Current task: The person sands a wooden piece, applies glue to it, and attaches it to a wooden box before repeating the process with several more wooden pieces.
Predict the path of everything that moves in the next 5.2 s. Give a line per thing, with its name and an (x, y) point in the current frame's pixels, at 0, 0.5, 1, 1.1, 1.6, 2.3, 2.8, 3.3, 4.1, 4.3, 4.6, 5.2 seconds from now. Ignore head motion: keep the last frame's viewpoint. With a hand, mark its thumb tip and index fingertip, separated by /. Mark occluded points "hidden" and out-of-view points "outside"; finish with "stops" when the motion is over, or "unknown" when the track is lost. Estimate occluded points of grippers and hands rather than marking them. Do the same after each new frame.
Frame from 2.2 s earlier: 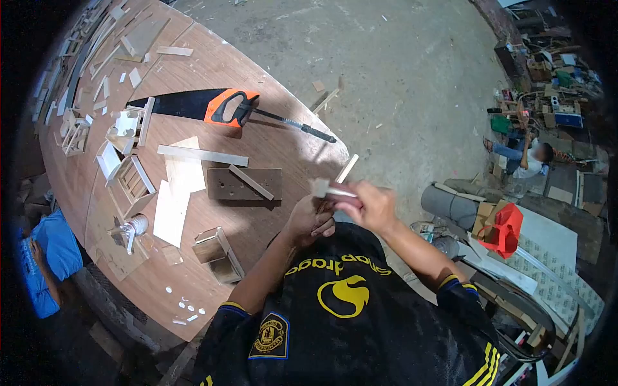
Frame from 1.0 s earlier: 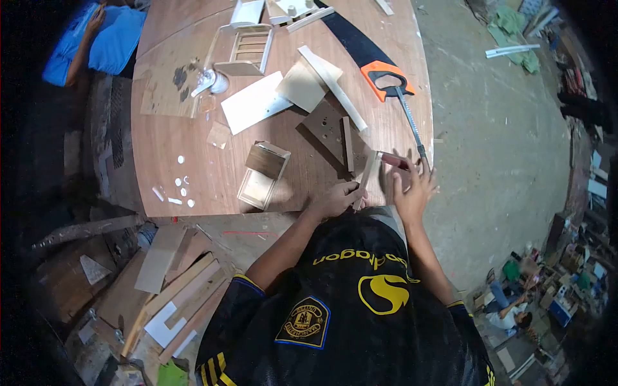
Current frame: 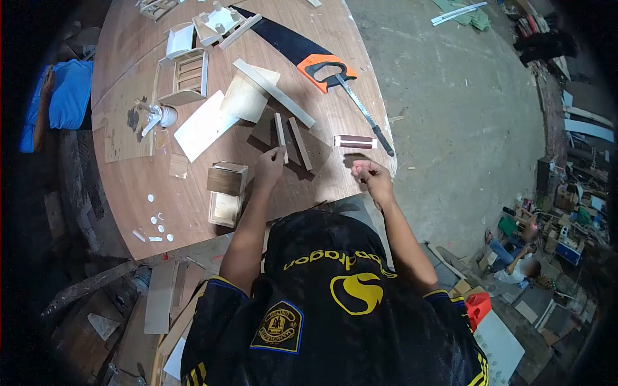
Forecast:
sanding block with maroon sandpaper: (355, 142) (355, 142) (355, 142) (355, 142) (355, 142) (376, 159) (367, 156) (360, 160) (364, 152) (347, 152) (355, 156) (355, 156)
thin wooden strip: (281, 137) (258, 163) stops
thin wooden strip: (300, 143) (300, 143) (300, 143) (300, 143) (300, 143) (319, 148) (345, 164) (345, 174) (331, 183) (316, 180) (298, 180) (346, 152)
left hand: (284, 148)/(283, 154) (340, 169)/(341, 159) (369, 184)/(370, 173) (365, 185)/(366, 178) (325, 161)/(324, 160) (318, 153)/(321, 142) (353, 164)/(352, 166) (353, 173)/(353, 174) (331, 186)/(327, 187) (313, 186)/(315, 186) (295, 177)/(300, 173) (271, 175)/(271, 164)
right hand: (355, 168)/(354, 164) (363, 166)/(360, 167) (371, 181)/(373, 181) (369, 185)/(369, 185) (351, 177)/(348, 176) (373, 170)/(378, 158) (377, 176)/(383, 149) (380, 177)/(385, 157) (364, 164)/(370, 147) (350, 162)/(354, 143) (306, 184)/(299, 170) (349, 167)/(348, 157)

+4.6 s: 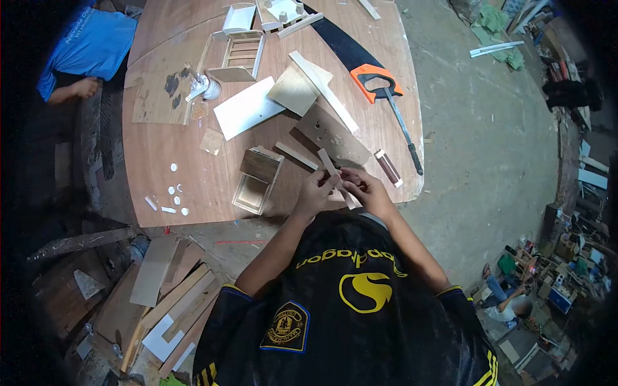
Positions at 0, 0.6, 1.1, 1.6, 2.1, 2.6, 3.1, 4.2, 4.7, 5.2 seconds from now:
thin wooden strip: (296, 155) (295, 156) (381, 190) (421, 193) (410, 192) stops
thin wooden strip: (336, 179) (383, 162) (432, 185) (448, 213) (427, 187) (418, 185) stops
left hand: (336, 175)/(340, 173) (307, 169)/(308, 159) (384, 201)/(388, 194) (417, 197)/(421, 185) (396, 193)/(397, 183) (396, 194)/(396, 182) (397, 192)/(396, 182) (394, 189)/(394, 184) (392, 198)/(394, 188) (392, 196)/(394, 187)
right hand: (346, 184)/(341, 170) (384, 177)/(384, 167) (423, 196)/(427, 190) (438, 223)/(441, 219) (431, 191)/(430, 185) (422, 186)/(420, 178) (427, 185)/(427, 177) stops

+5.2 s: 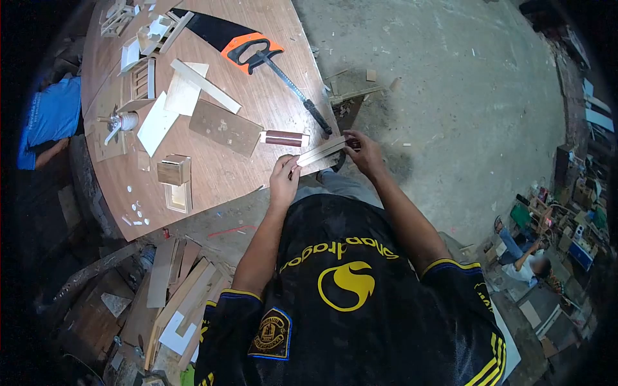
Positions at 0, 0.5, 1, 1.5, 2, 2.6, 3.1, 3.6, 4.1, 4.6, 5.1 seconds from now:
thin wooden strip: (321, 149) (319, 148) (320, 147) (320, 147) (318, 147) (319, 147) (319, 146) (318, 146) (323, 144) (331, 140) (334, 139)

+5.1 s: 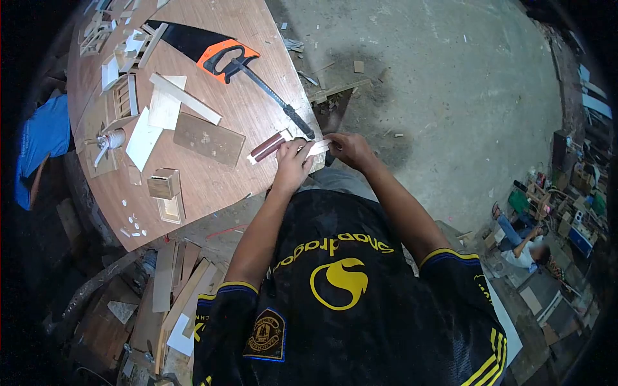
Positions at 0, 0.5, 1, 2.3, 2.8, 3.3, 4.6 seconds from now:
thin wooden strip: (317, 151) (317, 150) (317, 145) (284, 164) stops
thin wooden strip: (317, 144) (317, 144) (300, 145) (270, 146) (291, 117) (320, 104) (309, 105)
hacksaw blade with black handle: (276, 97) (276, 97) (276, 97) (271, 93) (315, 94) (338, 106) (322, 113)
left hand: (311, 158)/(313, 142) (311, 160)/(312, 143) (287, 170)/(287, 152) (275, 150)/(269, 142) (291, 122)/(287, 114) (320, 107)/(319, 98) (315, 109)/(314, 104)
right hand: (330, 146)/(325, 136) (331, 147)/(327, 139) (351, 150)/(349, 142) (298, 125)/(306, 106) (339, 141)/(342, 133) (358, 152)/(361, 137) (344, 157)/(343, 133)

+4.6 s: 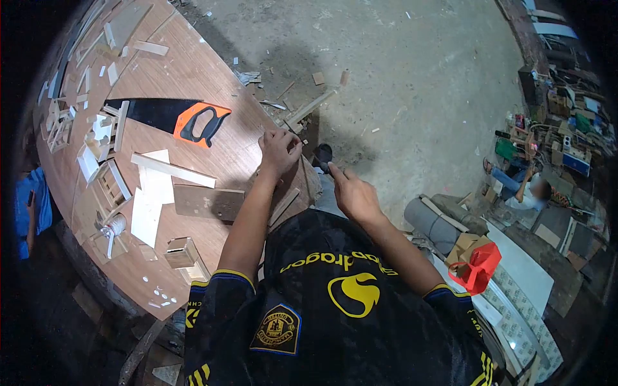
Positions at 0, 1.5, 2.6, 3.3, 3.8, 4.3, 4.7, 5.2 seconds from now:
right hand: (340, 186)/(333, 164) (334, 177)/(325, 158) (324, 167)/(321, 158) (319, 165)/(321, 165) (319, 161)/(321, 160) (316, 156)/(318, 156) stops

